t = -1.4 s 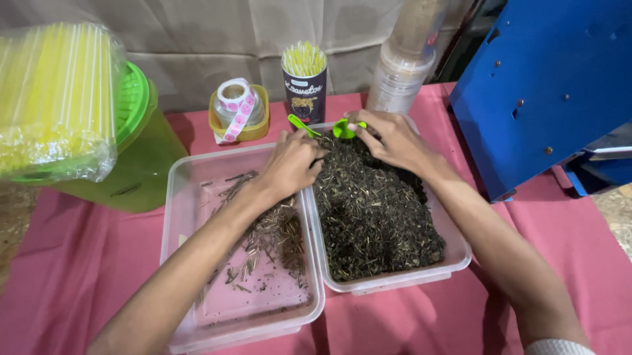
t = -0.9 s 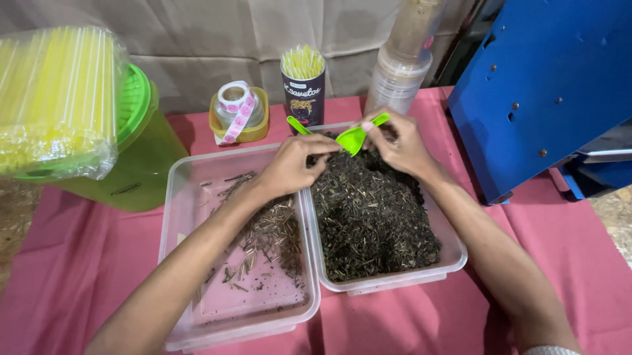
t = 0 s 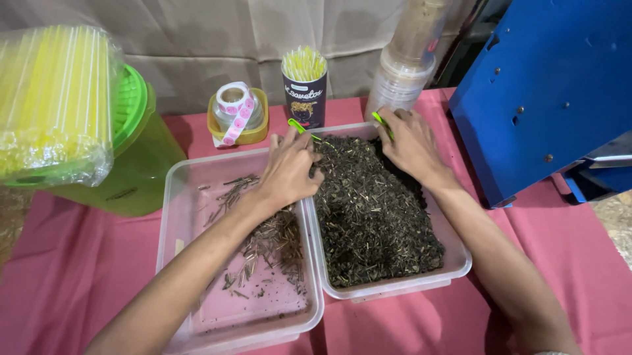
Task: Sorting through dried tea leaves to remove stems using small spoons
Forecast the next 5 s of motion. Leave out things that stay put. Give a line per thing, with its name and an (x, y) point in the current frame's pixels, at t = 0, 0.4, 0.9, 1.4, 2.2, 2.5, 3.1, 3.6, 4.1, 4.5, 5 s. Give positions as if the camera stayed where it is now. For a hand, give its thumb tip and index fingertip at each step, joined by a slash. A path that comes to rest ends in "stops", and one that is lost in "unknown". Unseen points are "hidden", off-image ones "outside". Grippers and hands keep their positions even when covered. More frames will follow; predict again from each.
small green plastic spoon: (382, 124) (372, 136) (381, 142) (381, 142) (373, 141) (374, 141) (374, 141) (368, 143) (369, 143) (348, 154) (300, 179)
left hand: (316, 175)/(315, 166) (325, 174)/(324, 170) (329, 188)/(336, 175) (331, 176)/(331, 173) (339, 174)/(339, 169) (348, 174)/(357, 165) (350, 177)/(351, 174) (341, 184)/(336, 178) (330, 159)/(327, 163) (327, 172)/(330, 172) (282, 202)/(289, 201)
right hand: (377, 128)/(378, 127) (367, 131)/(365, 129) (388, 125)/(383, 118) (389, 126)/(381, 115) (383, 134)/(374, 113) (382, 130)/(375, 107) (382, 129)/(376, 104) (376, 130)/(374, 104) (377, 125)/(374, 100) (346, 130)/(338, 117) (299, 157)/(290, 148)

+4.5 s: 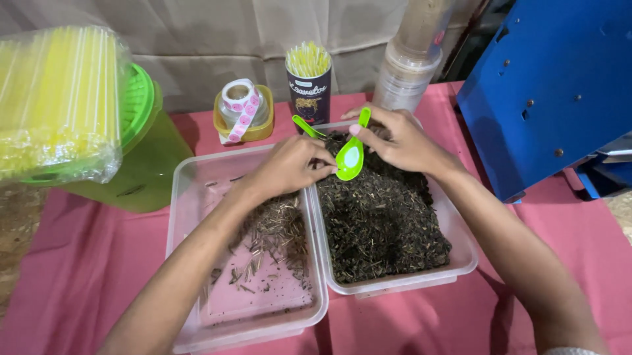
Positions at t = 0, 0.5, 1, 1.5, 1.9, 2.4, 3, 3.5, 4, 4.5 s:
small green plastic spoon: (353, 150) (305, 175) (353, 173) (399, 128) (388, 119) (379, 130) (421, 152) (398, 159) (377, 143) (393, 159)
left hand: (332, 168)/(335, 168) (287, 198)/(294, 197) (327, 195)/(332, 183) (344, 161)/(348, 154) (335, 156)/(342, 153) (333, 156)/(341, 148) (335, 163)/(341, 162) (338, 167)/(345, 167) stops
right hand: (351, 126)/(343, 113) (303, 153)/(294, 145) (349, 152)/(344, 146) (400, 120)/(402, 114) (390, 129)/(388, 122) (379, 127)/(375, 119) (417, 136)/(431, 144) (391, 148)/(396, 145) (382, 147)/(388, 148) (394, 140)/(396, 142)

